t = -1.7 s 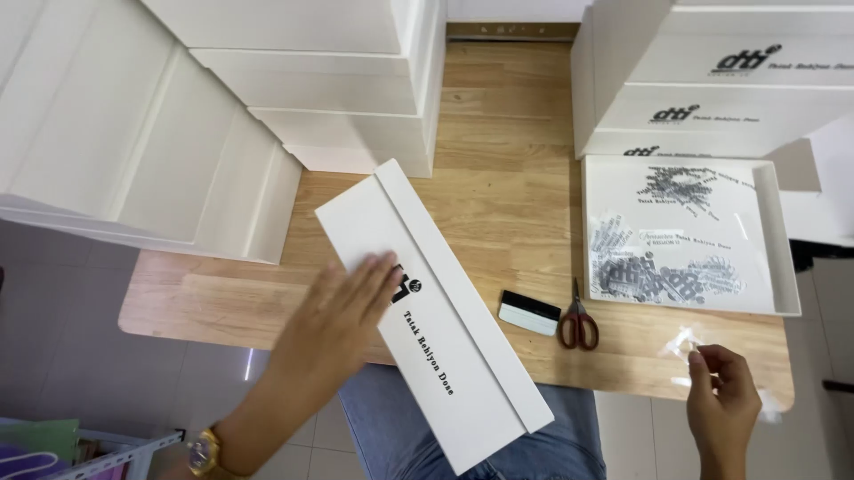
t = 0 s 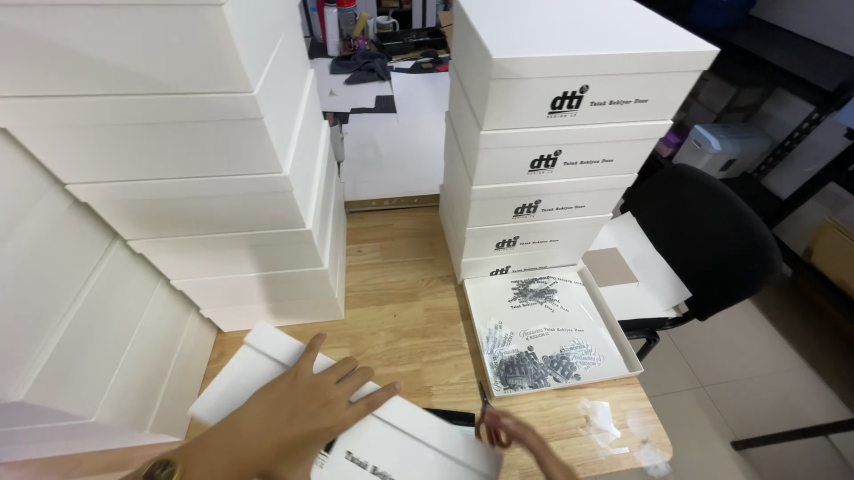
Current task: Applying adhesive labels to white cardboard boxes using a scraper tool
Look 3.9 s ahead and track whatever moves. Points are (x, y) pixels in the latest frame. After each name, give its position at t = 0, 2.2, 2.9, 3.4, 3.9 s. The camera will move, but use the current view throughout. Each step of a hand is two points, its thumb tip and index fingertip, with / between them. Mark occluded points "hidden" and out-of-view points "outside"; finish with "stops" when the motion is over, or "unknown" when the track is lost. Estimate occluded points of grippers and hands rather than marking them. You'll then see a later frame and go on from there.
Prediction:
white cardboard box with lid: (350, 424) outside outside outside outside
left hand: (318, 461)/(397, 385) (373, 251)/(370, 220) (515, 41)/(491, 15) (482, 38)/outside outside
right hand: (508, 417)/(483, 410) (747, 25)/(780, 10) (717, 34)/(711, 30) (731, 45)/(770, 18) (496, 148)/(508, 109)

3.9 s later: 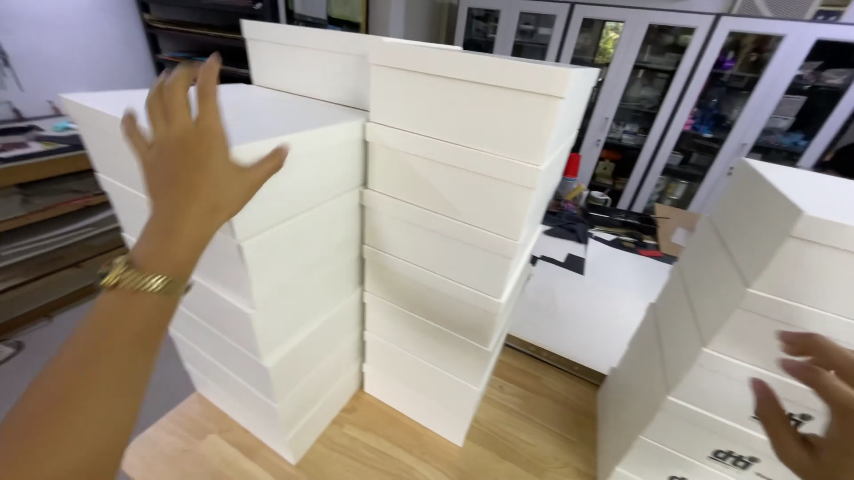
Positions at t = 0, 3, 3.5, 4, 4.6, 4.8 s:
white cardboard box with lid: (227, 153) outside outside outside outside outside
right hand: (755, 384)/(792, 358) outside outside outside outside outside

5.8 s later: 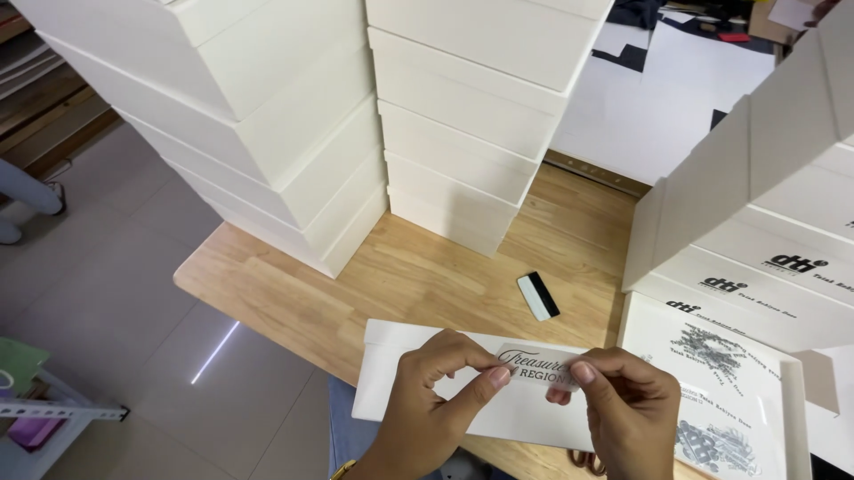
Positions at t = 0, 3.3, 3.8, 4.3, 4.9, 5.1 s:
white cardboard box with lid: (480, 387) hidden hidden (509, 396) (530, 384) (532, 385)
"Treasures of Region" sticker: (536, 367) (690, 389) stops
dti logo sticker: hidden hidden hidden (429, 364) (480, 341) (477, 342)
"Tatak Rehiyon Dose" text sticker: hidden hidden hidden (712, 352) (771, 388) (769, 383)
right hand: (578, 366)/(567, 373) (748, 378)/(759, 374) (738, 385)/(750, 375) (718, 352)/(722, 355) (790, 406)/(780, 402) (796, 392)/(782, 394)

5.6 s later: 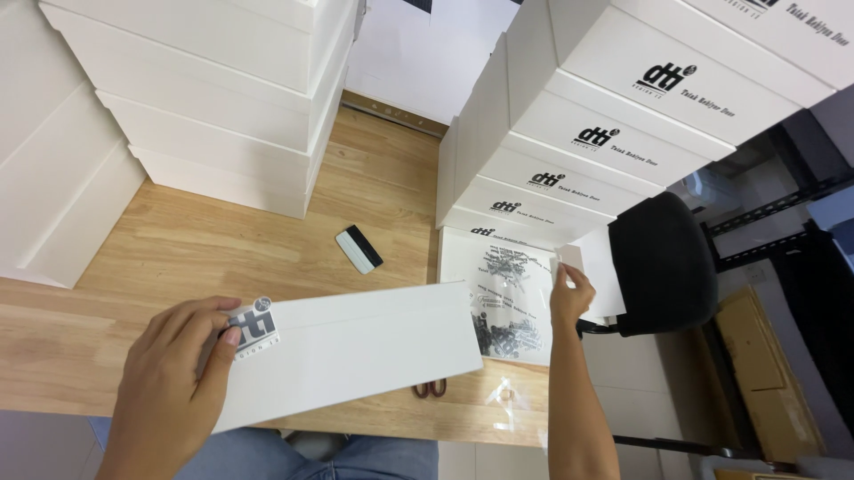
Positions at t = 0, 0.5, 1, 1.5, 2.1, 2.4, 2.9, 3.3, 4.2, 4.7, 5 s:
white cardboard box with lid: (340, 353) (329, 342) (328, 335) (326, 333) (331, 323) (331, 325) (331, 333) stops
dti logo sticker: (254, 328) (295, 368) (297, 361) (296, 359) (305, 342) (307, 346) (302, 357) (298, 355) (296, 351) (294, 341) (298, 343)
"Tatak Rehiyon Dose" text sticker: (552, 269) (466, 301) (390, 344) (383, 345) (385, 341) (386, 346) (388, 353) stops
left hand: (228, 333)/(242, 312) (281, 374)/(261, 404) (295, 372)/(286, 366) (294, 374)/(299, 367) (301, 356)/(307, 356) (311, 362)/(310, 358) (237, 398)/(195, 359) (283, 410)/(274, 387) (295, 411)/(277, 389) (295, 384)/(295, 379) (298, 382)/(299, 380)
right hand: (561, 267)/(558, 266) (466, 326)/(465, 323) (398, 356)/(385, 338) (396, 373)/(389, 357) (392, 377)/(394, 353) (397, 381)/(397, 359) (404, 440)/(393, 434) (306, 429)/(316, 394) (347, 442)/(351, 406) (379, 396)/(390, 364) (377, 401)/(389, 370)

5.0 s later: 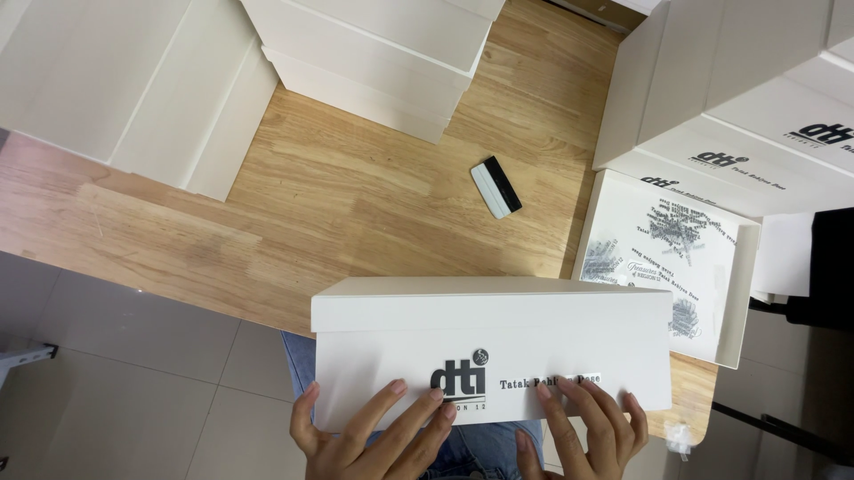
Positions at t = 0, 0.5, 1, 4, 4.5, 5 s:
white cardboard box with lid: (491, 349) (489, 348) (489, 349) (509, 407) stops
dti logo sticker: (459, 380) (459, 382) (457, 379) outside outside outside
"Tatak Rehiyon Dose" text sticker: (550, 381) (549, 383) (548, 380) (563, 437) stops
left hand: (448, 408)/(451, 409) (448, 409)/(450, 409) (449, 413)/(449, 408) outside outside outside
right hand: (524, 422)/(542, 388) (523, 423)/(542, 390) (521, 420)/(541, 387) outside outside outside

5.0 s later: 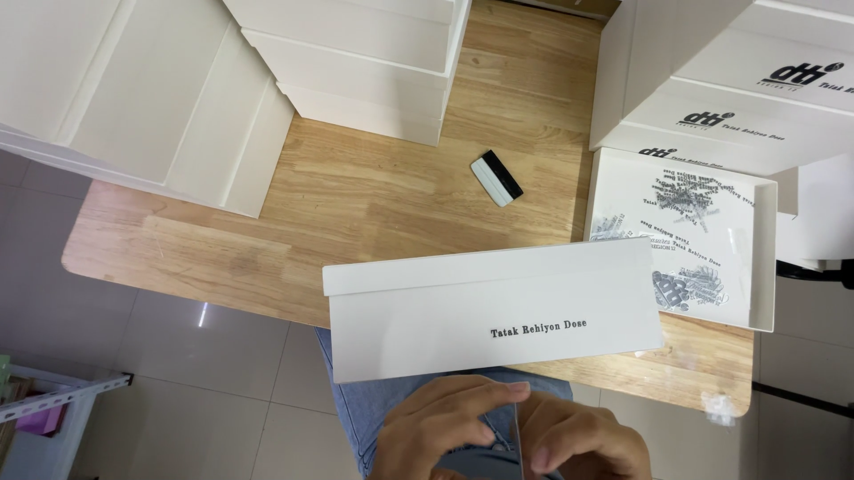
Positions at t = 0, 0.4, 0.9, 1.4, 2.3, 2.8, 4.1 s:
dti logo sticker: (518, 437) (521, 445) (523, 461) (526, 416) (529, 418) (526, 424) (503, 433)
left hand: outside/(492, 435) (489, 478)/(520, 420) (509, 454)/(534, 422) (547, 452)/(567, 436) (510, 464)/(511, 448) (507, 461)/(508, 455) (488, 460)/(496, 454)
right hand: outside/(540, 474) (560, 460)/(542, 449) (542, 457)/(534, 429) (562, 452)/(531, 439) (515, 455)/(520, 442) (517, 465)/(507, 455) (509, 454)/(490, 437)

